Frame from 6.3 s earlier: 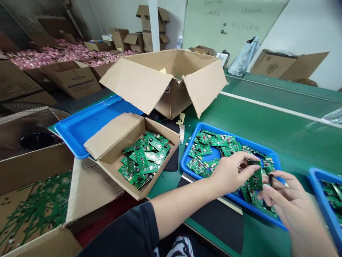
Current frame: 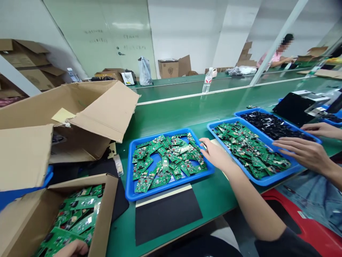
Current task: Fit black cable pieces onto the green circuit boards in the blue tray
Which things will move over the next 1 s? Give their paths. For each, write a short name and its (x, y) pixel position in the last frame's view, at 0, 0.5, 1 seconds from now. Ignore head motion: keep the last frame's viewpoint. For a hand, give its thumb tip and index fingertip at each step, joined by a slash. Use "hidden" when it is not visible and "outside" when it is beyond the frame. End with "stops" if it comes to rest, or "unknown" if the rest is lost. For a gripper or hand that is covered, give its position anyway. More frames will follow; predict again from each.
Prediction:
black ribbon cable: (203, 146) (201, 140) (199, 132)
right hand: (202, 150)/(198, 143) (191, 140)/(193, 139) (192, 136)/(197, 128)

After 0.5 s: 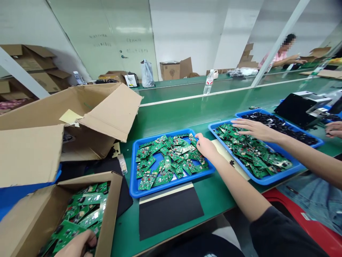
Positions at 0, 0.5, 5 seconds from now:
black ribbon cable: (203, 140) (201, 132) hidden
right hand: (193, 140)/(194, 139) (194, 136)/(198, 128) unknown

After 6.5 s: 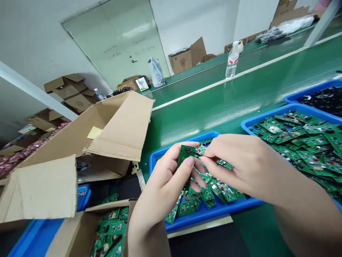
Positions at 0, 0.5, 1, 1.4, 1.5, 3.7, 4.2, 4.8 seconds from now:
green circuit board: (186, 161) (189, 164) (189, 164) (189, 164) (191, 166) hidden hidden (182, 146)
black ribbon cable: (199, 155) (197, 155) (197, 153) (203, 148) (205, 147) (190, 127) (195, 130) (184, 133)
left hand: (198, 159)/(202, 147) (192, 153)/(202, 145) (192, 151)/(202, 143) (196, 151)/(198, 166) (199, 152)/(195, 173) unknown
right hand: (205, 156)/(213, 169) (204, 157)/(214, 172) (203, 158)/(214, 172) (210, 146)/(210, 156) (210, 145)/(210, 154) (198, 140)/(188, 140) (197, 146)/(186, 141) (200, 148)/(182, 145)

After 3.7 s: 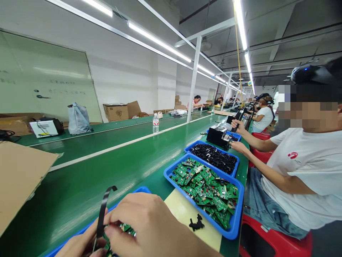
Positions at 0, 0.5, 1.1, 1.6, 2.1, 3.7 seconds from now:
green circuit board: hidden hidden (79, 253) outside outside outside
black ribbon cable: (103, 209) (108, 212) (85, 229) outside outside (101, 255)
right hand: (109, 228)/(96, 233) (107, 238)/(92, 235) (103, 246)/(77, 254) (101, 255)/(90, 245) outside/(85, 237) (112, 243)/outside

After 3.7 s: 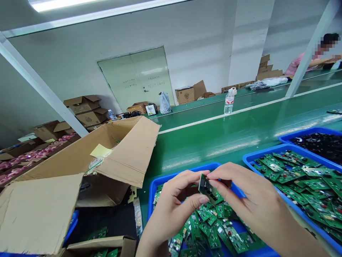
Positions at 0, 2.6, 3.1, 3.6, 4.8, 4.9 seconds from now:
green circuit board: (206, 188) hidden hidden (202, 204) (204, 183) (206, 184)
black ribbon cable: (209, 183) hidden hidden hidden (230, 171) (256, 186)

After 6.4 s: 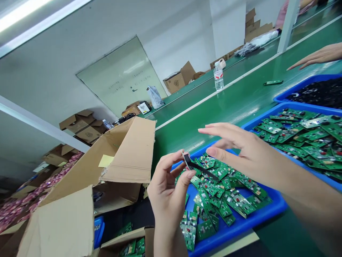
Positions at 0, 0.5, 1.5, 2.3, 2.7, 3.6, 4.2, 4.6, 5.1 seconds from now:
green circuit board: (188, 163) (193, 163) (196, 165) (201, 185) (196, 180) hidden hidden hidden hidden
black ribbon cable: (202, 169) (197, 164) (215, 165) (209, 163) (203, 160) (192, 154) (234, 125) (252, 113) hidden
left hand: (193, 169)/(183, 154) (199, 169)/(189, 154) (197, 169)/(199, 153) (193, 168)/(200, 160) (183, 170)/(185, 158) unknown
right hand: (205, 151)/(197, 135) (202, 160)/(197, 166) (203, 163)/(205, 174) (201, 164)/(201, 173) (207, 136)/(212, 140) (187, 174)/(186, 155) (260, 114)/(265, 110) (244, 120)/(245, 116) (205, 162)/(204, 155)

